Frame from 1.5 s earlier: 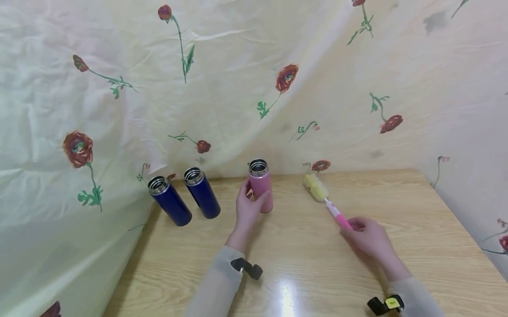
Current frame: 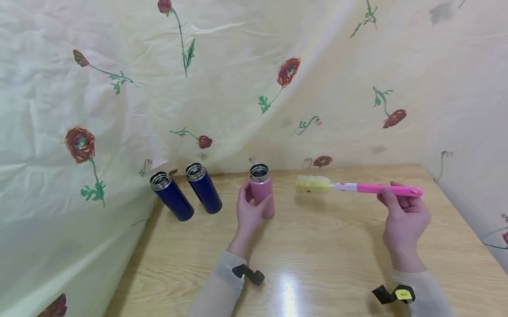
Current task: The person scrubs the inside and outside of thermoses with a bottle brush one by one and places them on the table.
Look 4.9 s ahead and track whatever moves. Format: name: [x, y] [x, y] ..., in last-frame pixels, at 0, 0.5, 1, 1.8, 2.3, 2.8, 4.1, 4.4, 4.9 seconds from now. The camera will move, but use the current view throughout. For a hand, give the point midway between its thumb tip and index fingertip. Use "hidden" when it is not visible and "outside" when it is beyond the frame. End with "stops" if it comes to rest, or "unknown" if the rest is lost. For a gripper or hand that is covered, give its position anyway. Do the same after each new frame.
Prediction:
pink thermos: [262, 190] [263, 192] [264, 191] [270, 195] [274, 199] [278, 203] [279, 210] [278, 206] [284, 206]
bottle brush with pink handle and yellow sponge head: [358, 188] [372, 178] [376, 179] [372, 186] [366, 194] hidden [339, 209] [335, 205] [327, 203]
left hand: [269, 186] [272, 191] [274, 193] [279, 196] [285, 199] [288, 204] stops
right hand: [395, 186] [422, 172] [445, 178] [439, 181] [428, 187] unknown

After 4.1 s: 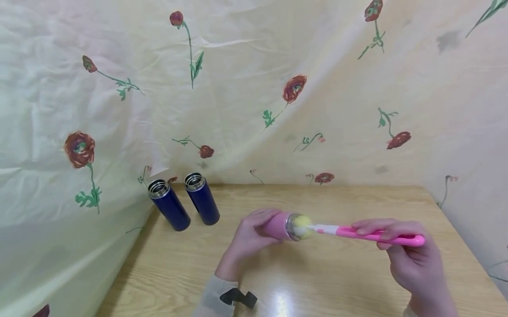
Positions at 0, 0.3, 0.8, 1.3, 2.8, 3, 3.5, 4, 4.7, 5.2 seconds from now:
pink thermos: [279, 225] [278, 222] [283, 222] [291, 227] [283, 222] [284, 224] [284, 224] [280, 223] [290, 236] [286, 220]
bottle brush with pink handle and yellow sponge head: [341, 231] [338, 226] [329, 224] [317, 224] [317, 225] [321, 223] [334, 225] [334, 230] [308, 241] [306, 221]
left hand: [288, 225] [287, 222] [289, 223] [298, 228] [289, 222] [290, 223] [289, 223] [288, 225] [298, 236] [293, 222]
right hand: [391, 237] [385, 234] [368, 227] [347, 222] [353, 231] [360, 228] [379, 221] [382, 239] [335, 255] [330, 222]

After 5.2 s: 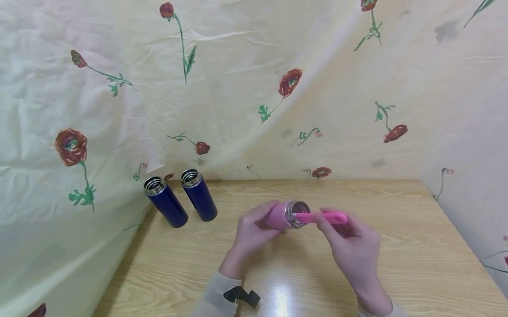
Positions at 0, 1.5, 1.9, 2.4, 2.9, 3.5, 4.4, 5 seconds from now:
pink thermos: [283, 216] [278, 218] [271, 223] [268, 225] [276, 222] [280, 215] [279, 218] [271, 225]
bottle brush with pink handle and yellow sponge head: [302, 217] [335, 218] [337, 235] [326, 234] [296, 225] [303, 216] [327, 215] [335, 227]
left hand: [290, 218] [285, 218] [283, 223] [279, 225] [283, 221] [286, 216] [284, 219] [280, 225]
right hand: [327, 217] [380, 216] [389, 241] [375, 249] [317, 227] [332, 217] [371, 211] [385, 226]

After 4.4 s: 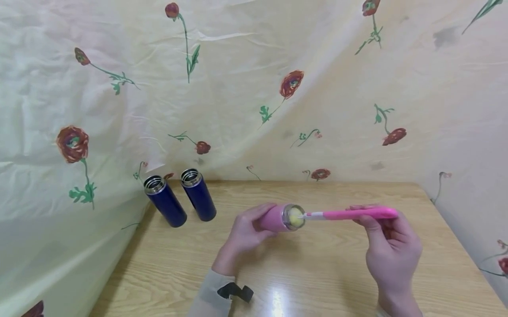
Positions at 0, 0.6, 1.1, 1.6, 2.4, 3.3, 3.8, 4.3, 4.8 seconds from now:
pink thermos: [279, 218] [271, 225] [267, 220] [271, 215] [279, 218] [282, 225] [280, 223] [279, 222] [275, 218]
bottle brush with pink handle and yellow sponge head: [327, 215] [336, 226] [337, 223] [338, 218] [310, 216] [303, 227] [311, 223] [326, 220] [341, 215]
right hand: [371, 211] [386, 225] [389, 225] [386, 215] [345, 216] [327, 226] [343, 220] [367, 213] [391, 207]

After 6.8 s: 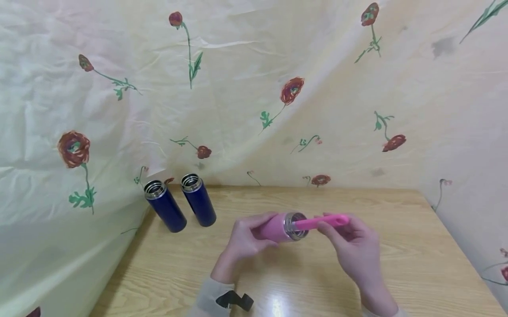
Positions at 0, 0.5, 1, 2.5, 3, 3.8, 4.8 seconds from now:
pink thermos: [279, 227] [281, 223] [279, 222] [256, 214] stops
bottle brush with pink handle and yellow sponge head: [303, 225] [304, 224] [309, 220] hidden [367, 207] [347, 212] [354, 207]
left hand: [286, 229] [287, 226] [286, 224] [264, 215] [265, 215] stops
right hand: [332, 222] [330, 222] [340, 213] unknown

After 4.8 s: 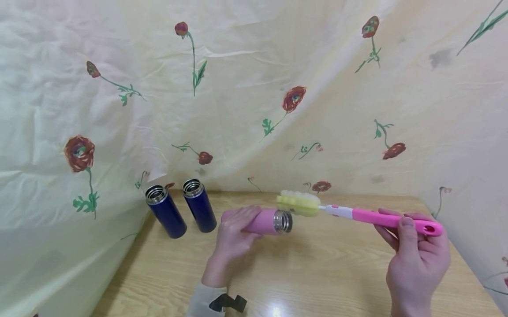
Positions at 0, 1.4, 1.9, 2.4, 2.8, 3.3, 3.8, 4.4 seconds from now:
bottle brush with pink handle and yellow sponge head: [355, 214] [351, 220] [349, 223] [349, 228] [352, 230] [351, 226] [351, 220] [354, 215]
right hand: [411, 218] [404, 218] [399, 219] [398, 218] [406, 219] [410, 218] [411, 216] [414, 217]

